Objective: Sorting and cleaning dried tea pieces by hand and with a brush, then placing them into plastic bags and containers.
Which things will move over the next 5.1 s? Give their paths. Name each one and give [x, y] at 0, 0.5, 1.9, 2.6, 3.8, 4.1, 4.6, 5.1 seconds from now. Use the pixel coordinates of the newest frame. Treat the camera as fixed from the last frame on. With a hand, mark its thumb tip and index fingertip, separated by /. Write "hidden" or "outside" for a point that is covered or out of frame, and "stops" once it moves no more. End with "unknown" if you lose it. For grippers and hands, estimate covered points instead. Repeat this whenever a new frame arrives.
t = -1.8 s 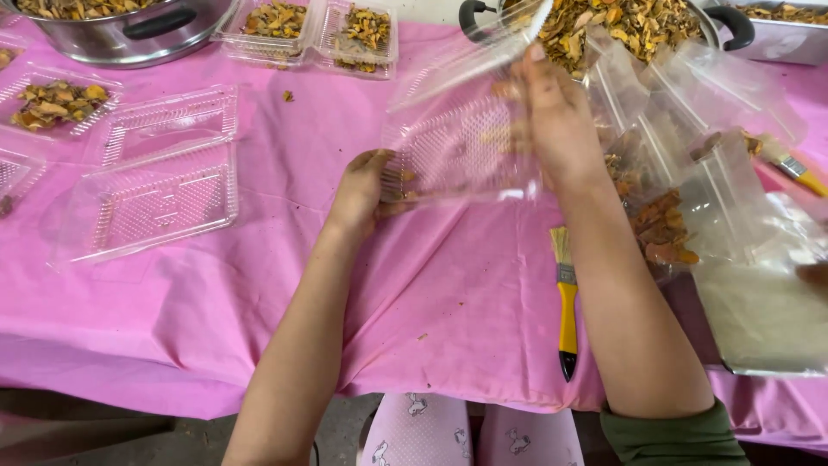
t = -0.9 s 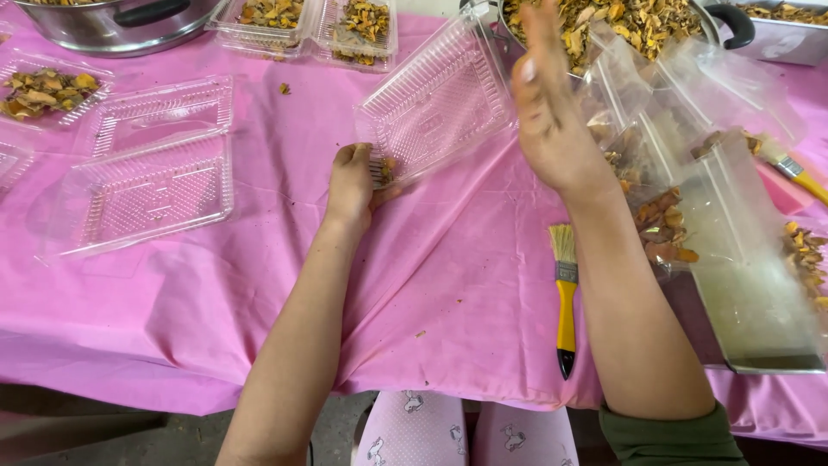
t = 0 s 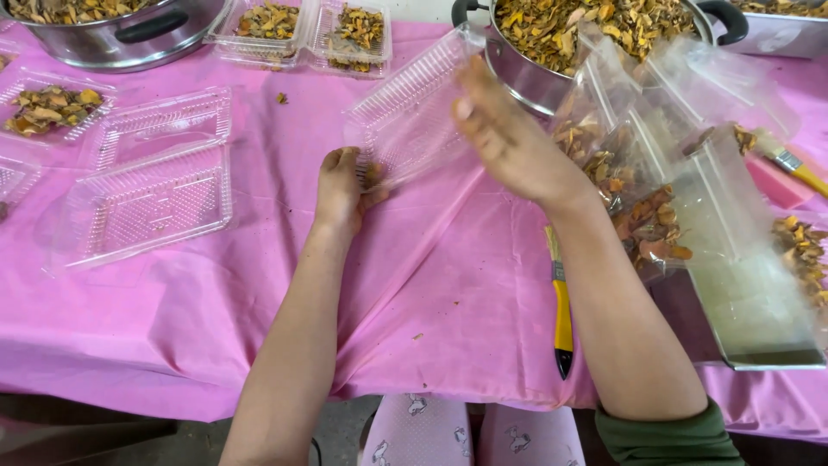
empty clear clamshell container: [414, 110] [410, 101] outside [127, 130] [66, 187] [115, 182] stops
left hand: [359, 151]/[365, 152] [351, 148]/[360, 152] [371, 143]/[372, 155] [320, 118]/[317, 111] outside [76, 87]/[5, 18] [297, 60]/[276, 35] [309, 19]/[308, 23]
right hand: [473, 93]/[487, 32] [462, 88]/[489, 31] [183, 70]/[169, 5] [193, 91]/[164, 28] [499, 240]/[489, 199] [508, 254]/[500, 212] [502, 264]/[504, 220] [495, 273]/[499, 228]

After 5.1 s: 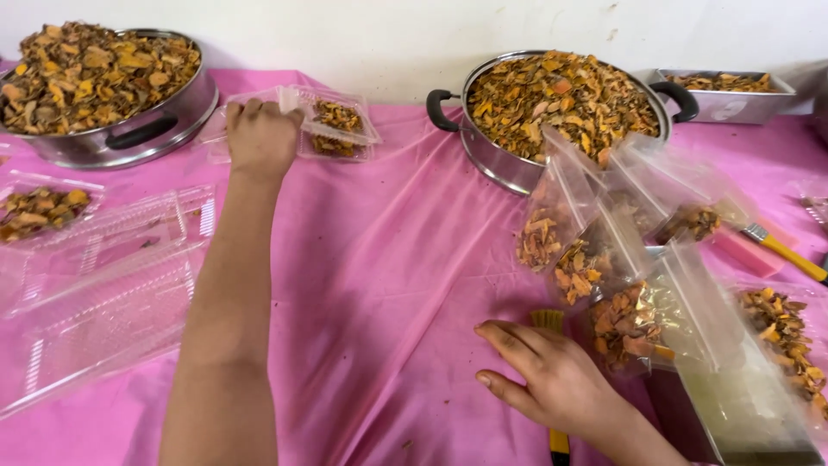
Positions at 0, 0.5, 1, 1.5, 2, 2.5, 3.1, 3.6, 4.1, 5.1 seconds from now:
empty clear clamshell container: [91, 291] [91, 291] [91, 291] [91, 291] [91, 291] [91, 291] [91, 291] [80, 289] [217, 279] [272, 304]
clear clamshell container of dried tea: [300, 119] [322, 207] [370, 301] [391, 295] [416, 289] [425, 303] [440, 301] stops
yellow-handled brush: [556, 430] [556, 430] [556, 430] [556, 430] [558, 397] [549, 332] [520, 335] [512, 340] [513, 342] [570, 340]
left hand: [292, 120]/[291, 123] [345, 235]/[339, 240] [462, 303]/[445, 309] [335, 266]/[320, 242] [349, 275]/[337, 246] [350, 278]/[354, 249] [279, 262]/[257, 229] [122, 316]/[120, 280] [278, 331]/[286, 321] [422, 326]/[407, 315]
right hand: [481, 376]/[482, 328] [491, 363]/[484, 325] [496, 351]/[489, 324] [507, 342]/[500, 321] [538, 363]/[565, 359] [546, 334]/[546, 304] [534, 341]/[519, 324] [525, 341]/[506, 325] [526, 336]/[509, 319] [567, 324]/[554, 304]

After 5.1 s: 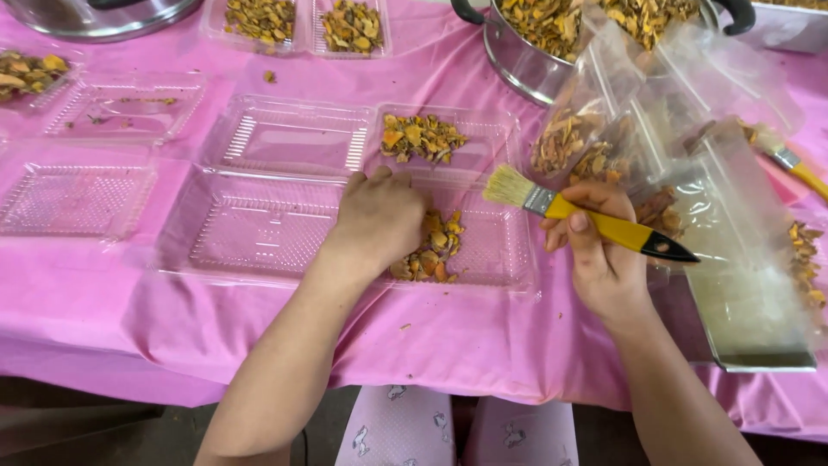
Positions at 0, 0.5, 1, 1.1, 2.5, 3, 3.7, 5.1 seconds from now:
yellow-handled brush: [582, 215] [579, 228] [576, 183] [576, 165] [545, 227] [582, 217] [557, 230] [545, 206]
broad orange dried tea piece: hidden [444, 194] [438, 183] [430, 175] [451, 151] [441, 151] [429, 147] hidden
left hand: [424, 225]/[410, 215] [433, 187]/[443, 187] [435, 174]/[456, 164] [432, 155]/[448, 157] [435, 166]/[439, 131] [426, 152]/[439, 119] [417, 148]/[429, 100] [379, 216]/[372, 205]
right hand: [577, 212]/[566, 196] [570, 219]/[558, 211] [567, 175]/[545, 161] [554, 157]/[538, 150] [509, 214]/[499, 206] [543, 201]/[530, 192] [513, 226]/[501, 207] [514, 194]/[503, 184]

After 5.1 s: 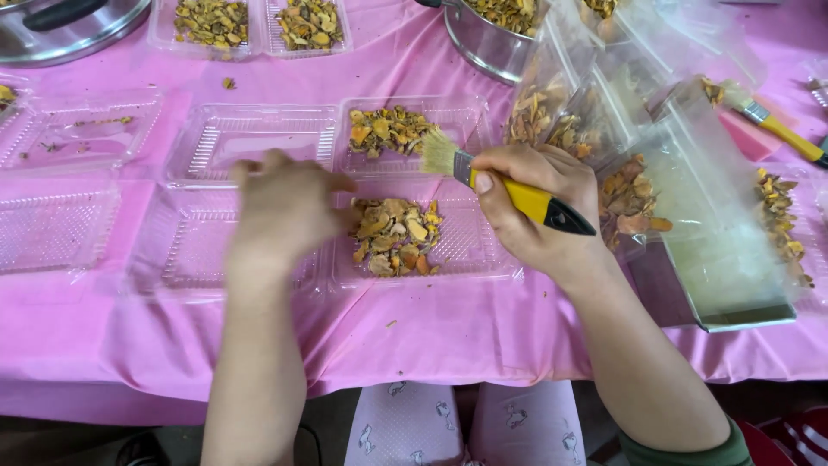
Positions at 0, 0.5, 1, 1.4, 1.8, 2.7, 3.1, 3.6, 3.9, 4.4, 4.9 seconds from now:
yellow-handled brush: [507, 185] [499, 195] [515, 192] [520, 184] [515, 187] [488, 209] [508, 189] [515, 194] [499, 205] [497, 197] [514, 187]
small brown dried tea piece: hidden hidden hidden hidden hidden [390, 143] [390, 154] [387, 137] [395, 143] [317, 187] [252, 223]
left hand: [352, 212]/[345, 201] [357, 207]/[359, 221] [385, 149]/[400, 148] [332, 191]/[331, 189] [339, 202]/[341, 192] [387, 137]/[394, 123] [398, 143]/[412, 133] [373, 130]/[391, 130] [382, 133]/[396, 137] [263, 192]/[262, 185] [387, 166]/[394, 170]
right hand: [480, 175]/[468, 166] [476, 182]/[465, 180] [493, 185]/[479, 178] [505, 169]/[490, 157] [496, 171]/[485, 163] [472, 190]/[462, 198] [487, 183]/[469, 171] [489, 195]/[475, 187] [471, 211]/[455, 194] [469, 188]/[465, 182] [484, 185]/[468, 180]

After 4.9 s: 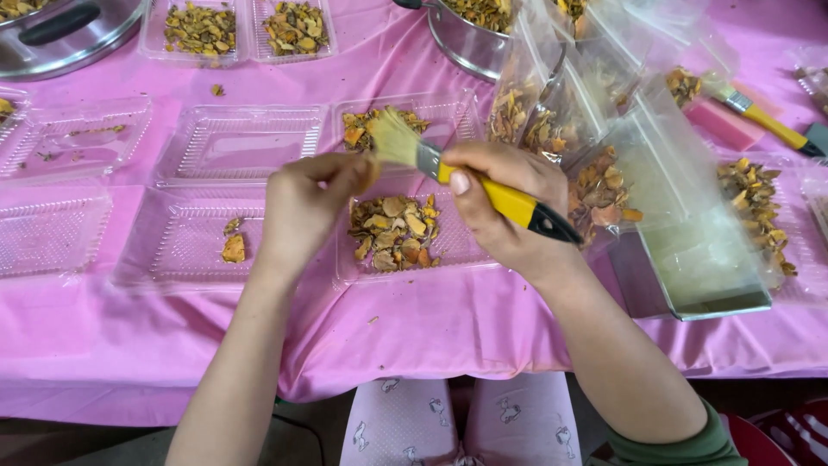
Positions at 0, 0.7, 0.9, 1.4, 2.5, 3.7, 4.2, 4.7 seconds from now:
yellow-handled brush: [476, 184] [477, 192] [462, 203] [475, 189] [469, 191] [429, 234] [439, 205] [522, 164]
tan dried tea piece: [367, 171] [361, 165] [372, 179] [371, 183] hidden [267, 227] stops
yellow dried tea piece: hidden hidden hidden hidden hidden [358, 162] [350, 67] hidden
left hand: [364, 168]/[371, 172] [349, 157]/[364, 149] [374, 174]/[379, 158] [354, 164]/[368, 154] [338, 207]/[325, 193] [346, 168]/[364, 164] [356, 176]/[374, 179] [361, 139]/[364, 141]
right hand: [447, 182]/[432, 179] [447, 182]/[434, 185] [432, 192]/[418, 191] [450, 185]/[435, 177] [436, 188]/[433, 186] [412, 225]/[409, 216] [427, 209]/[415, 183] [506, 148]/[492, 146]

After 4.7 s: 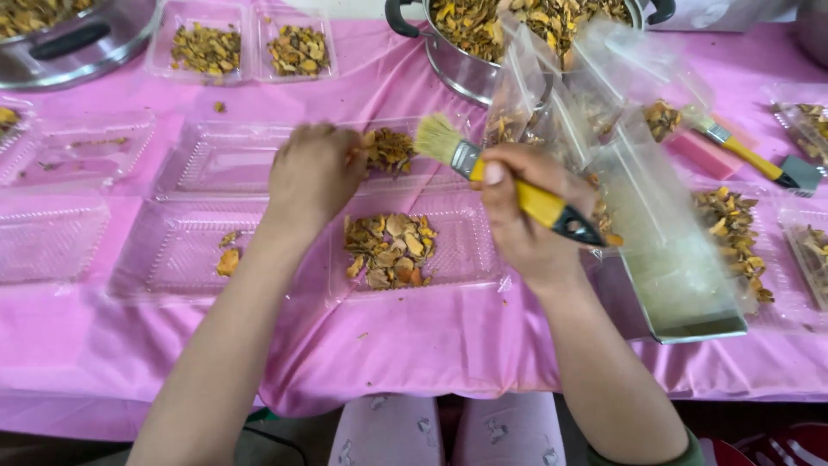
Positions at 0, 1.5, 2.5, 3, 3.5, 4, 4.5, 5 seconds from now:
yellow-handled brush: [507, 184] [456, 213] [468, 177] [490, 203] [477, 182] [487, 192] [485, 189] [469, 218]
yellow dried tea piece: hidden [358, 158] [227, 269] stops
brownish dried tea piece: hidden hidden [358, 160] [364, 184] [356, 158] hidden hidden hidden
left hand: [356, 153]/[359, 155] [356, 137]/[367, 141] [376, 186]/[378, 171] [381, 183]/[377, 180] [356, 161]/[356, 152] [298, 232]/[286, 229] [345, 233]/[331, 220] [360, 206]/[366, 211]
right hand: [492, 169]/[479, 166] [436, 189]/[431, 200] [466, 171]/[451, 172] [473, 179]/[464, 192] [466, 180]/[451, 176] [464, 169]/[455, 184] [466, 166]/[459, 181] [452, 198]/[449, 210]

